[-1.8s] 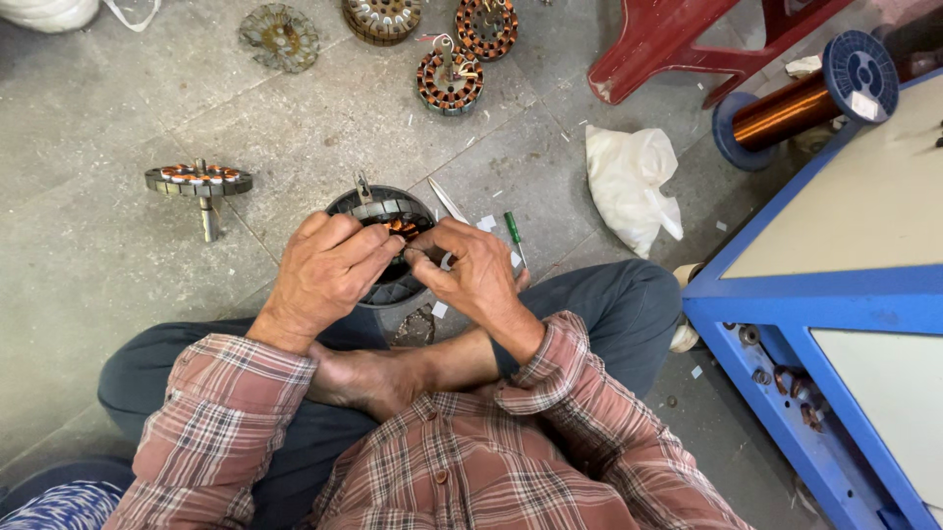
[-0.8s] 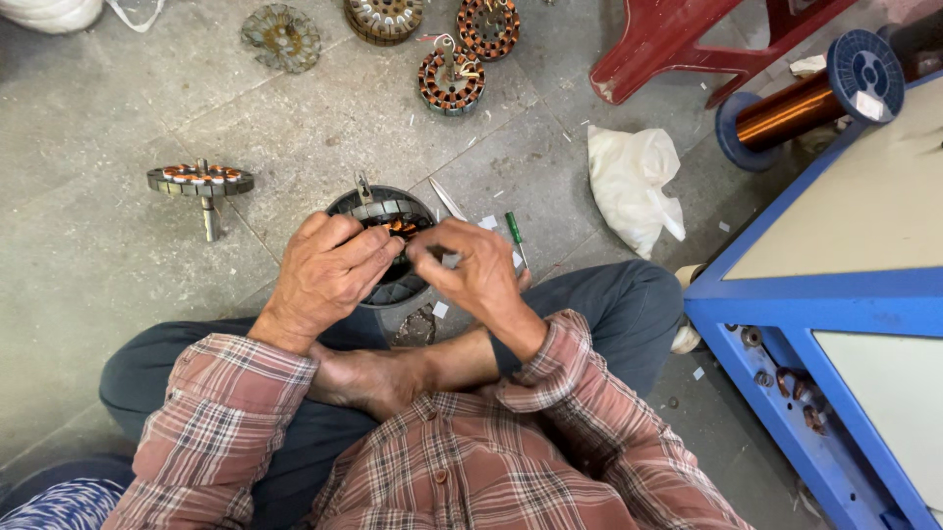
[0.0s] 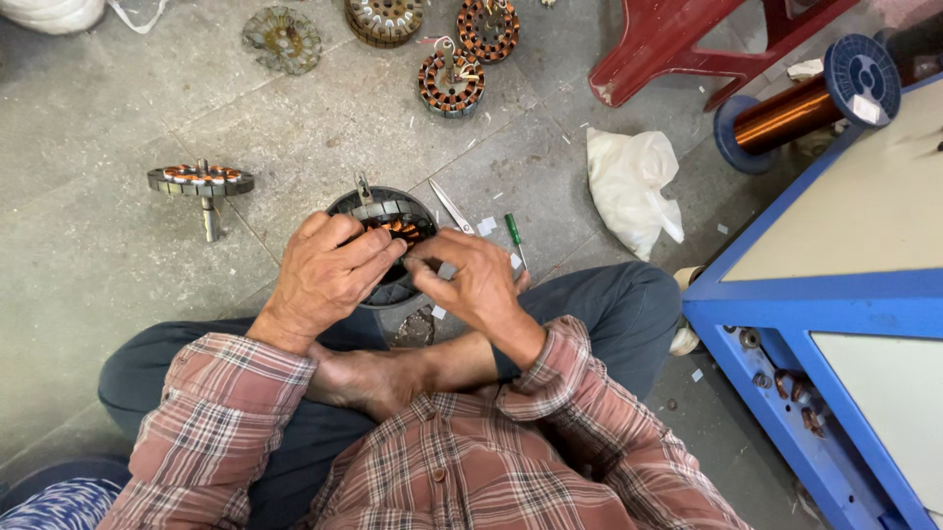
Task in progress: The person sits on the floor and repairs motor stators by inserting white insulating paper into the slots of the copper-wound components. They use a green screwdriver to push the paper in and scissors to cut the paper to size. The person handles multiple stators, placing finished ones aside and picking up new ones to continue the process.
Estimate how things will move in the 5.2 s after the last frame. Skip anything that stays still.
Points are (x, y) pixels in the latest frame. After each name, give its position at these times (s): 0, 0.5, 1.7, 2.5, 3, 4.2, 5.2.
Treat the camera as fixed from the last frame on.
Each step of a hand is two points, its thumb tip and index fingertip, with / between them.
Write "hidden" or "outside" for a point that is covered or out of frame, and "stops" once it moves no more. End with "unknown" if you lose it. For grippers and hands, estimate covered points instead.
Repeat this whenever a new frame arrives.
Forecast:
left hand: (393, 259)/(400, 242) (391, 260)/(400, 243) (388, 258)/(397, 240) (382, 258)/(384, 243) (393, 314)/(392, 296) (473, 270)/(472, 250) (497, 350)/(498, 329)
right hand: (416, 261)/(416, 256) (418, 254)/(417, 248) (416, 255)/(418, 251) (391, 193)/(399, 183) (390, 170)/(400, 166) (490, 243)/(500, 241) (493, 237)/(488, 223)

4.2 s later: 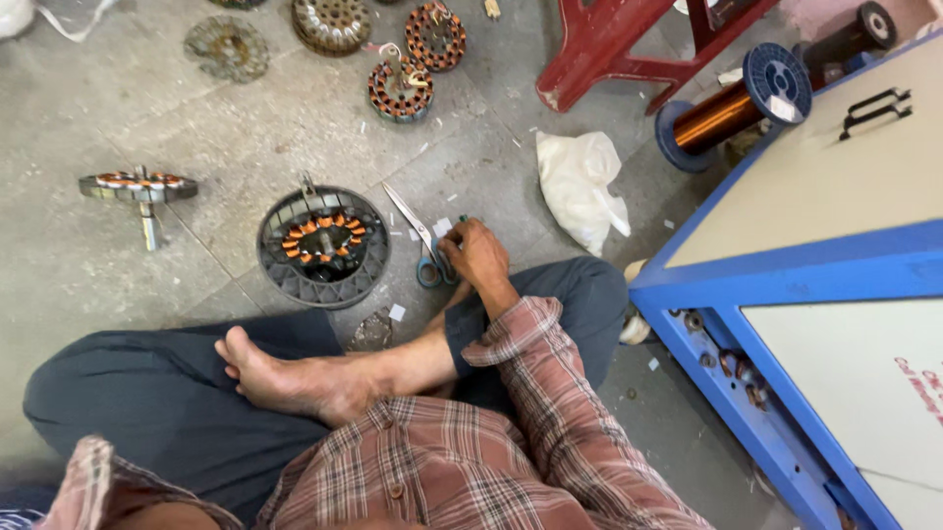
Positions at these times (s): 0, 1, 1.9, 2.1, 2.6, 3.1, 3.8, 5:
copper-wound stator with shaft: (320, 231) (320, 231) (302, 236) (317, 247) (317, 247) (323, 258) stops
green screwdriver: (464, 222) hidden (463, 238) (463, 235) (339, 246) (304, 274) (356, 255) (330, 245)
left hand: (410, 259)/(407, 240) (430, 330)/(431, 310) (255, 259)/(274, 269) (312, 293)/(316, 286) (343, 322)/(331, 315) (318, 276)/(299, 217) (320, 273)/(302, 217) (331, 290)/(300, 261)
right hand: (442, 243)/(452, 240) (445, 237)/(440, 224) (474, 249)/(486, 232) (474, 248)/(485, 229) (395, 250)/(403, 224) (351, 269)/(369, 246) (362, 259)/(380, 235) (359, 245)/(365, 228)

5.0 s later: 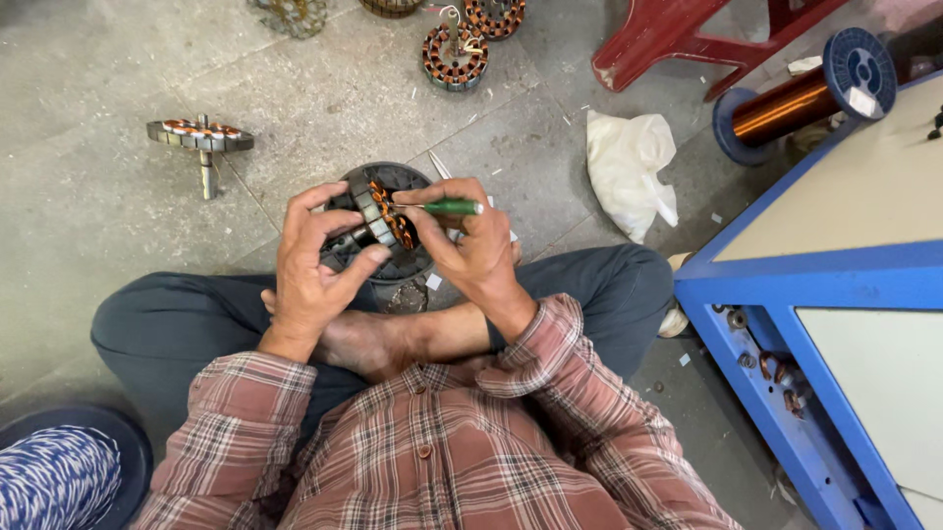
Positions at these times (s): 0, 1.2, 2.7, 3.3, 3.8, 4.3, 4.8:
green screwdriver: (438, 208) (417, 159) (526, 187) hidden hidden (528, 207) (528, 207)
blue-handled scissors: (445, 174) (445, 174) (445, 174) (445, 174) (445, 174) (472, 204) (468, 204)
small white insulating paper piece: hidden hidden hidden (483, 205) (479, 211) (439, 282) (430, 257)
left hand: (381, 251)/(356, 218) (402, 254)/(367, 239) (416, 286)/(358, 173) (417, 313)/(359, 233) (428, 306)/(420, 279) (436, 299)/(434, 270) (426, 262)/(422, 242)
right hand: (416, 209)/(424, 193) (398, 192)/(399, 144) (483, 206)/(481, 197) (485, 208)/(480, 186) (482, 200)/(491, 156) (472, 223)/(476, 208) (468, 222)/(475, 198)

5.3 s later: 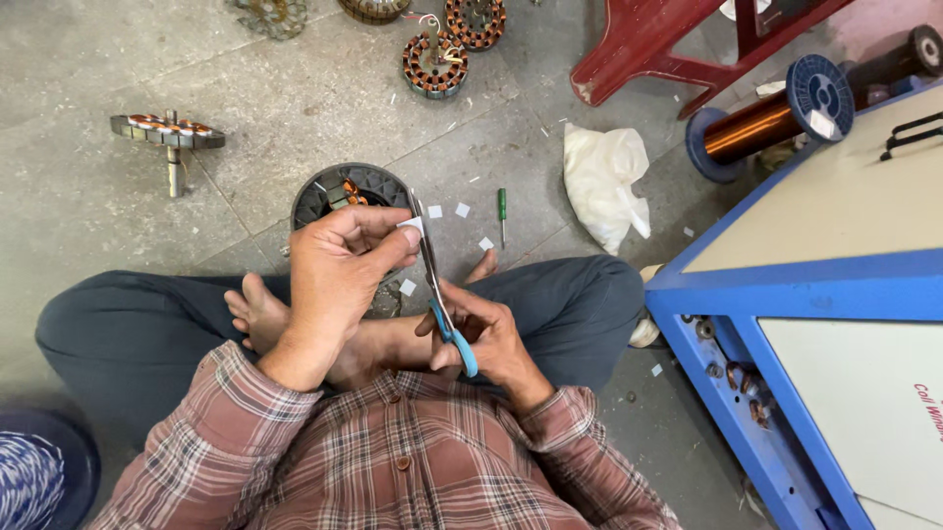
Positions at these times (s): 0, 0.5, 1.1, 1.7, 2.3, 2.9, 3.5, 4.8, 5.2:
blue-handled scissors: (436, 291) (436, 291) (454, 229) (421, 218) (531, 315) stops
small white insulating paper piece: (413, 227) (410, 226) (381, 263) (384, 278) (445, 324) (423, 316) (419, 317) (401, 316) (395, 296)
left hand: (409, 230)/(407, 217) (409, 230)/(408, 216) (382, 268)/(385, 241) (379, 294)/(375, 271) (433, 333)/(436, 312) (407, 325)/(415, 309) (406, 330)/(405, 311) (393, 328)/(391, 311) (383, 309)/(380, 291)
right hand: (435, 364)/(435, 277) (430, 363)/(435, 278) (429, 264)/(453, 194) (426, 271)/(409, 216) (472, 342)/(467, 313) (438, 320)/(436, 309) (436, 327)/(432, 309) (419, 324)/(410, 304) (412, 306)/(404, 287)

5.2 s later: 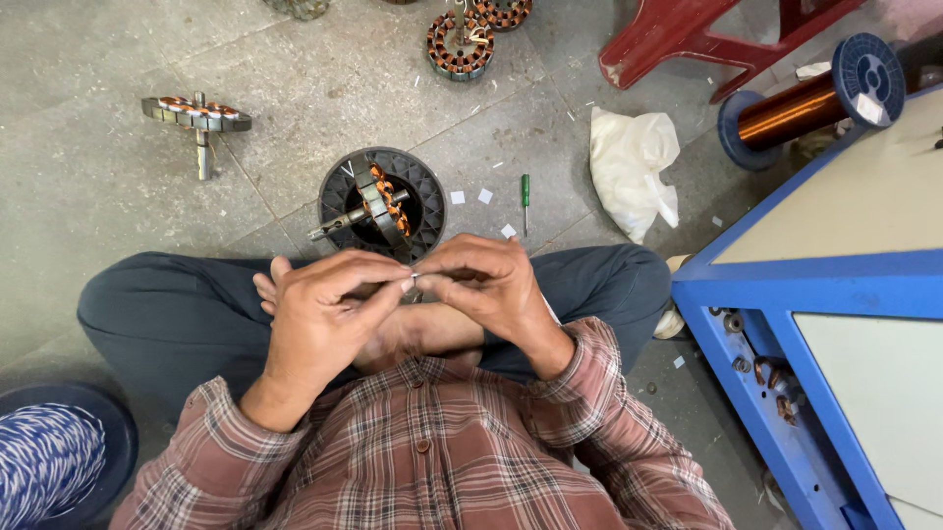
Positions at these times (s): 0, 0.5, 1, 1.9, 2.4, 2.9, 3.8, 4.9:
small white insulating paper piece: (414, 275) (410, 213) (411, 212) (406, 213) (404, 217) (396, 217) hidden hidden
left hand: (402, 288)/(399, 270) (375, 225)/(362, 157) (383, 226)/(377, 161) (378, 221)/(377, 168) (377, 222)/(373, 170) (374, 230)/(361, 201) (370, 219)/(366, 206) (409, 262)/(374, 146)
right hand: (431, 286)/(423, 266) (419, 228)/(414, 205) (418, 225)/(421, 207) (419, 228)/(411, 207) (415, 225)/(408, 210) (409, 223)/(398, 206) (401, 218)/(404, 196) (528, 230)/(537, 220)

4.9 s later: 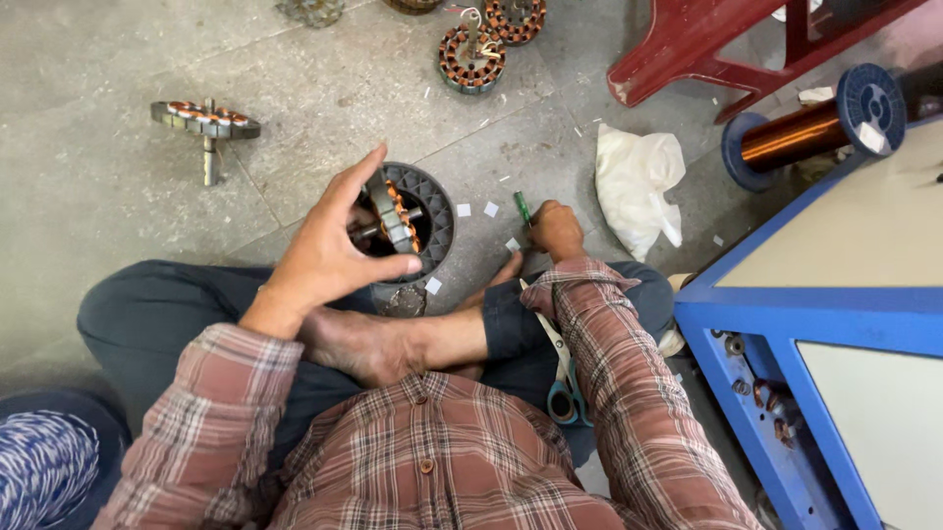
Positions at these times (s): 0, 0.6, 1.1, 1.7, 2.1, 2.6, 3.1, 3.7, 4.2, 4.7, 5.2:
green screwdriver: (526, 216) (495, 224) (466, 249) (473, 210) (487, 240) (474, 224) (454, 169) (408, 159) (401, 157) (429, 177) (442, 187)
left hand: (415, 268)/(383, 149) (395, 240)/(400, 162) (399, 235)/(407, 167) (396, 236)/(404, 169) (395, 237)/(404, 170) (394, 236)/(402, 169) (422, 264)/(377, 212) (418, 269)/(382, 224) (416, 271)/(384, 228) (416, 272)/(386, 226) (416, 263)/(384, 235)
right hand: (530, 231)/(539, 221) (462, 230)/(475, 208) (434, 239)/(446, 223) (437, 219)/(451, 198) (450, 235)/(454, 234) (437, 223)/(439, 213) (426, 194)/(428, 149) (399, 196)/(384, 147) (396, 202)/(377, 154) (412, 210)/(421, 179) (419, 211)/(430, 184)

